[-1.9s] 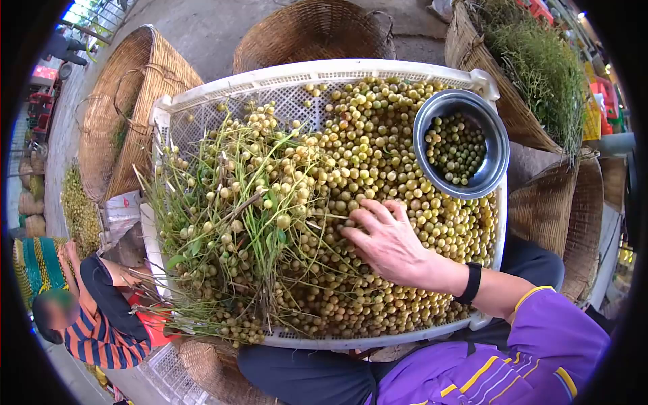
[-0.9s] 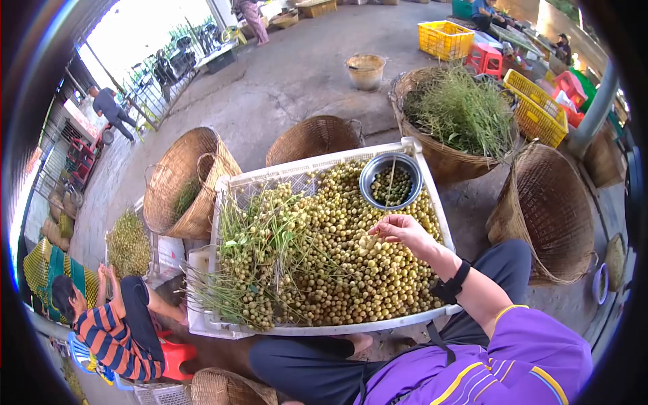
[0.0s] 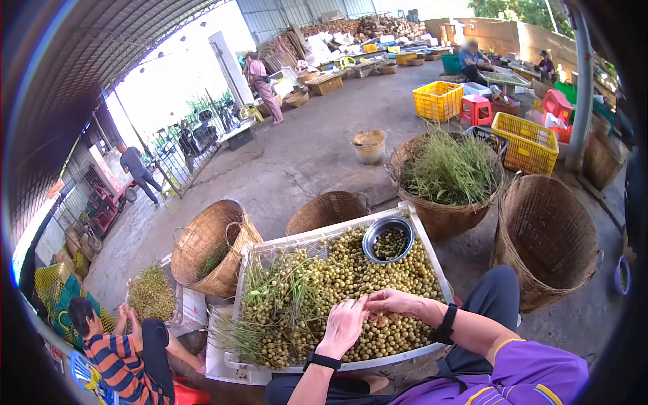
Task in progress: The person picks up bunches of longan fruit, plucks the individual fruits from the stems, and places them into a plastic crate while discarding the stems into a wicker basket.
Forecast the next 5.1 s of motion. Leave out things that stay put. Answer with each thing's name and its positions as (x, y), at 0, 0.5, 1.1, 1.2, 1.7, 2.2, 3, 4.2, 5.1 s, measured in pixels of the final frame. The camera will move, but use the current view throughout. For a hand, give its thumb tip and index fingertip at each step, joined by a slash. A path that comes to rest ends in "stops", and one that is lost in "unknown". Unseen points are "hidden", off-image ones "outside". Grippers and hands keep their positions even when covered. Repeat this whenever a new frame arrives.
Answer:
small longan sprig: (371, 312) (355, 333) (369, 310) (370, 311) (375, 302) (364, 307) (352, 330) hidden hidden
left hand: (366, 314)/(366, 297) (346, 329)/(345, 328) (357, 316)/(361, 318) (360, 311)/(365, 315) (375, 306)/(377, 309) (358, 309)/(366, 311) (350, 331)/(358, 335) (324, 324)/(334, 329) (295, 310)/(282, 311)
right hand: (366, 306)/(364, 312) (356, 327)/(357, 328) (375, 291)/(366, 300) (371, 292)/(360, 305) (373, 286)/(376, 299) (374, 292)/(368, 302) (369, 297)/(368, 289) (369, 287)/(365, 291) (366, 259)/(363, 258)

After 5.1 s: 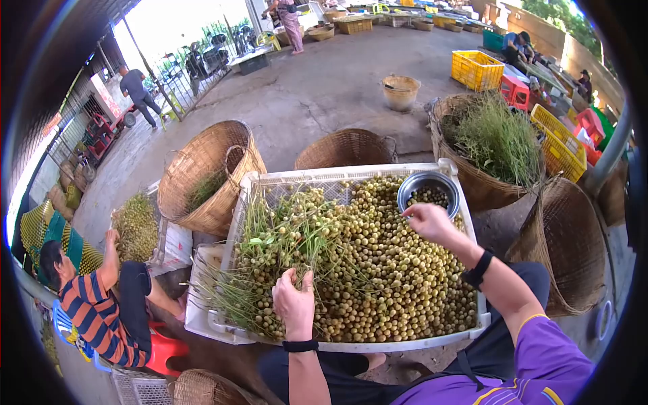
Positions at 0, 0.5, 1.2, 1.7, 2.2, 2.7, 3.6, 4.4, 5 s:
leafy bunch of longan stems: (312, 229) (312, 236) (339, 236) (334, 231) (341, 241) (385, 260) (388, 259) (398, 259) (370, 253)
left hand: (311, 275)/(292, 272) (307, 270)/(308, 276) (351, 287)/(347, 285) (338, 247)/(338, 246) (301, 263)/(304, 263) (304, 278)/(295, 273) (374, 251)/(373, 246) (408, 274)/(401, 276) (366, 288)/(370, 272)
right hand: (414, 220)/(408, 218) (350, 281)/(363, 272) (344, 254)/(339, 253) (352, 261)/(349, 259) (380, 273)/(379, 276) (419, 289)/(413, 288) (416, 294)/(411, 296) (415, 308)/(412, 293) (388, 348)/(394, 300)

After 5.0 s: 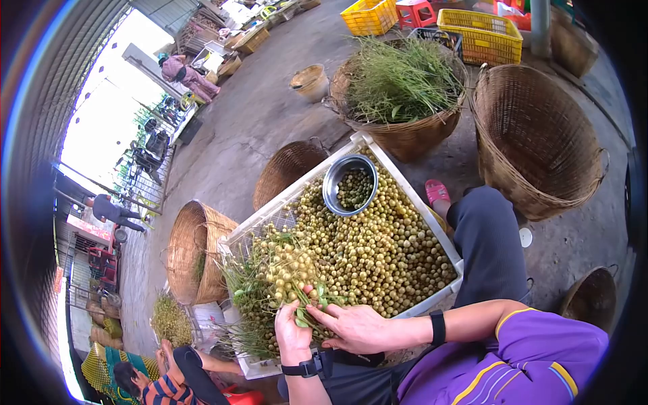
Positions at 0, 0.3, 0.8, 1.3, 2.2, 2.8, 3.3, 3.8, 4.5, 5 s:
leafy bunch of longan stems: (293, 273) (308, 284) (319, 277) (330, 274) (328, 275) (327, 274) (324, 272) (331, 272) (320, 283) (322, 283)
left hand: (297, 303)/(297, 288) (317, 304)/(314, 293) (328, 299)/(325, 288) (338, 299)/(331, 288) (333, 294)/(331, 290) (332, 291)/(330, 287) (333, 291)/(332, 288) (337, 291)/(335, 286) (321, 311)/(321, 304) (321, 308)/(320, 297)
right hand: (327, 344)/(313, 307) (338, 307)/(334, 296) (341, 298)/(339, 296) (335, 290)/(336, 288) (345, 271)/(344, 276) (351, 266)/(346, 271) (342, 283)/(342, 286) (344, 283)/(348, 291) (327, 253)/(322, 265) (315, 252)/(319, 260)

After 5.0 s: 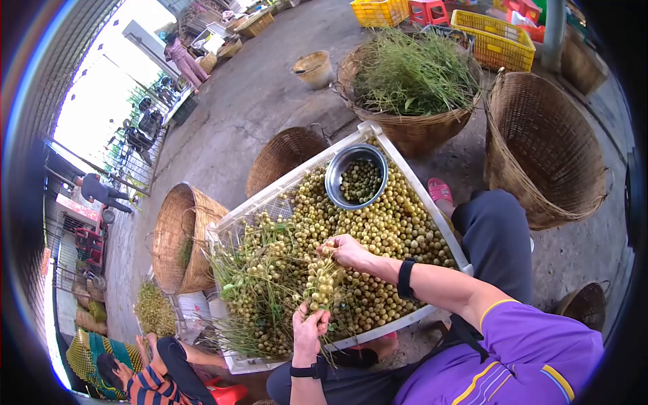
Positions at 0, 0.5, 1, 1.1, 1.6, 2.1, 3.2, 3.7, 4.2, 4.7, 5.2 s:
leafy bunch of longan stems: (323, 282) (334, 285) (322, 278) (322, 278) (314, 277) (312, 279) (321, 277) (327, 260) (333, 252) (325, 256) (306, 279)
left hand: (322, 310)/(321, 298) (325, 312)/(322, 296) (319, 297)/(316, 286) (318, 298)/(315, 286) (311, 292)/(312, 291) (305, 297)/(307, 294) (318, 282)/(315, 276) (319, 280)/(312, 275) (322, 279)/(320, 273) (309, 275)/(310, 273) (295, 294)/(296, 296)
right hand: (316, 248)/(319, 256) (313, 251)/(315, 263) (314, 244)/(322, 246) (320, 232)/(328, 235) (327, 277)/(315, 261) (335, 254)/(319, 248) (328, 268)/(317, 262) (344, 233)/(328, 233) (356, 247)/(339, 232) (359, 236)/(333, 230) (335, 263)/(320, 258)

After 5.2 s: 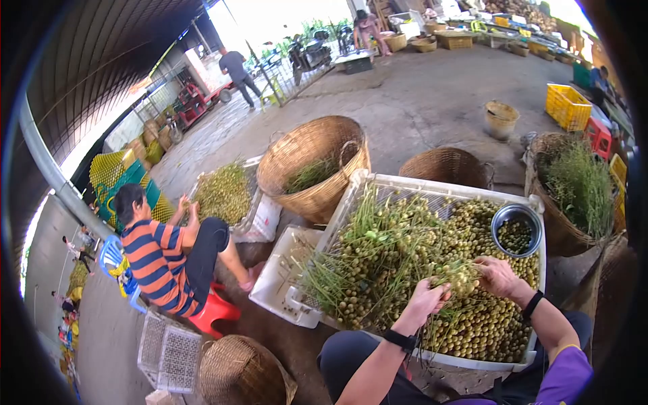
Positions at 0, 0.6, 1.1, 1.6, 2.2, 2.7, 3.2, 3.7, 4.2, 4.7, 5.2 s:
leafy bunch of longan stems: (458, 277) (437, 263) (459, 270) (458, 272) (463, 273) (470, 279) (487, 273) (499, 276) (484, 284) (461, 279) (472, 290)
left hand: (448, 284)/(449, 286) (435, 280)/(434, 284) (451, 285)/(452, 285) (455, 290)/(453, 284) (457, 292)/(459, 283) (464, 304)/(465, 287) (470, 291)/(468, 279) (480, 301)/(489, 282) (470, 299)/(471, 286) (443, 293)/(449, 285) (467, 298)/(466, 291)
right hand: (479, 281)/(475, 270) (479, 282)/(487, 276) (488, 275)/(488, 272) (475, 282)/(471, 283) (465, 302)/(465, 288) (475, 303)/(472, 297) (513, 282)/(504, 279) (505, 285)/(504, 288) (521, 257)/(515, 262) (506, 263)/(500, 266) (476, 304)/(471, 305)

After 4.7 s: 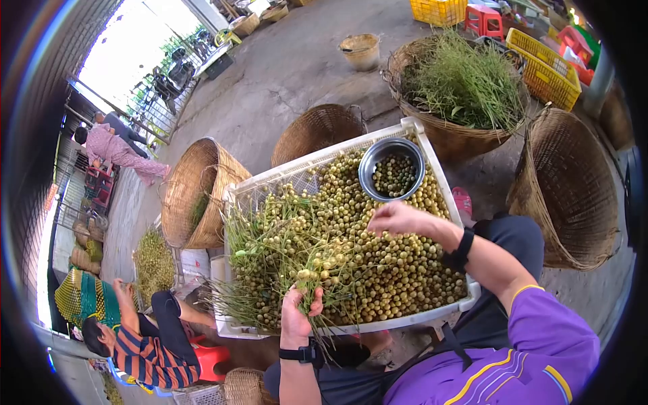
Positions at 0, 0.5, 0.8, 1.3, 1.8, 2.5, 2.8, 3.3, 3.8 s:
leafy bunch of longan stems: (320, 267) (335, 274) (330, 264) (328, 265) (324, 257) (326, 265) (331, 265) (336, 263) (327, 267)
left hand: (305, 290)/(309, 279) (334, 284)/(333, 276) (329, 274)/(329, 270) (320, 273)/(326, 269) (319, 282)/(329, 282) (325, 275)/(329, 276) (326, 276)/(327, 284) (330, 281)/(339, 283) (324, 289)/(334, 281)
right hand: (372, 226)/(370, 229) (343, 288)/(343, 289) (335, 277)/(334, 280) (362, 255)/(359, 255) (358, 230)/(338, 247) (339, 247)/(338, 239) (342, 251)/(343, 247) (353, 228)/(351, 225) (363, 214)/(358, 220)

